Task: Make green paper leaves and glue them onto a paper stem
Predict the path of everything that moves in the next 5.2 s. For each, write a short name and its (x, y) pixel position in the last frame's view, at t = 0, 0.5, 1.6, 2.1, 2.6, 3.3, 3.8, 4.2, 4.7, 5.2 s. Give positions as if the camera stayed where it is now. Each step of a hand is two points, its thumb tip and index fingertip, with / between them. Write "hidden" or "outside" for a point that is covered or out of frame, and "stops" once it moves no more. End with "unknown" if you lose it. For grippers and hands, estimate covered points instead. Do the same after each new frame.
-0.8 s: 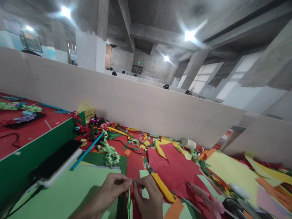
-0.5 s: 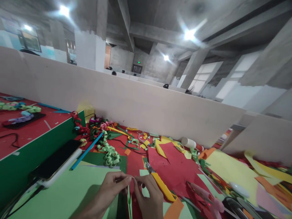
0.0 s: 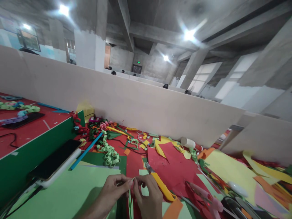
light green paper leaf with stem: (130, 196) (129, 194) (128, 192) (126, 193) (125, 193) (127, 193) (136, 191) (130, 194) (125, 194) (126, 192)
black smartphone: (56, 158) (56, 158) (56, 158) (59, 156) (62, 157) (59, 160) stops
left hand: (133, 179)/(132, 183) (132, 176)/(132, 182) (113, 156)/(114, 151) (67, 153)/(67, 145) (70, 154)/(73, 148) (127, 172)/(129, 171) (137, 205)/(135, 190) (131, 179)/(132, 179) (128, 178)/(126, 177) (128, 177)/(128, 174)
right hand: (137, 179)/(136, 184) (138, 178)/(135, 180) (141, 176)/(139, 179) (137, 178)/(135, 182) (135, 180)/(133, 183) (138, 178)/(136, 179) (146, 173)/(145, 174) (143, 176)/(142, 176) (137, 179)/(136, 172) (136, 178)/(131, 185)

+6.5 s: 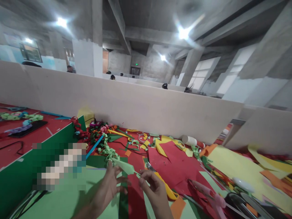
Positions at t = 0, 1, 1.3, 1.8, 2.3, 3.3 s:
light green paper leaf with stem: (126, 167) (128, 177) (130, 178) (131, 180) (131, 182) (130, 184)
left hand: (116, 161)/(126, 169) (125, 171)/(112, 151) (126, 182)/(130, 174) (126, 185)/(134, 177) (127, 186)/(134, 176) (132, 184)/(130, 168)
right hand: (140, 178)/(141, 182) (137, 180)/(136, 179) (139, 181)/(137, 179) (140, 184)/(137, 181) (141, 184)/(140, 182) (184, 205)/(177, 196)

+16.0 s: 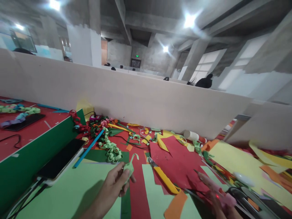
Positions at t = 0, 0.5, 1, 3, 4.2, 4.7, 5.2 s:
light green paper leaf with stem: (129, 169) (126, 170) (126, 171) (133, 171) (136, 181) (137, 187) (136, 186)
left hand: (131, 167)/(130, 173) (129, 163)/(126, 175) (128, 164)/(128, 168) (133, 170)/(129, 177) (137, 177)/(136, 182) (139, 184)/(135, 184) (139, 186)/(133, 189)

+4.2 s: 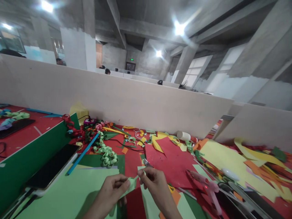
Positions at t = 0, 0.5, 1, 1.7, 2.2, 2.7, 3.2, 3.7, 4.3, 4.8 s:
light green paper leaf with stem: (131, 184) (132, 189) (131, 189) (130, 182) (129, 180) (130, 181) (127, 192) (127, 193) (125, 186) (128, 181)
left hand: (132, 179)/(131, 185) (133, 186)/(130, 187) (134, 188)/(128, 192) (132, 180)/(134, 187) (130, 178)/(130, 187) (129, 180)/(130, 182) (130, 186)/(129, 186) (127, 183)/(126, 180) (125, 172)/(127, 177) (123, 169)/(123, 168)
right hand: (137, 170)/(138, 179) (139, 168)/(140, 178) (138, 170)/(140, 180) (131, 176)/(130, 183) (130, 175)/(129, 183) (131, 177)/(129, 182) (133, 180)/(128, 180) (132, 180)/(129, 184) (137, 191)/(127, 185) unknown

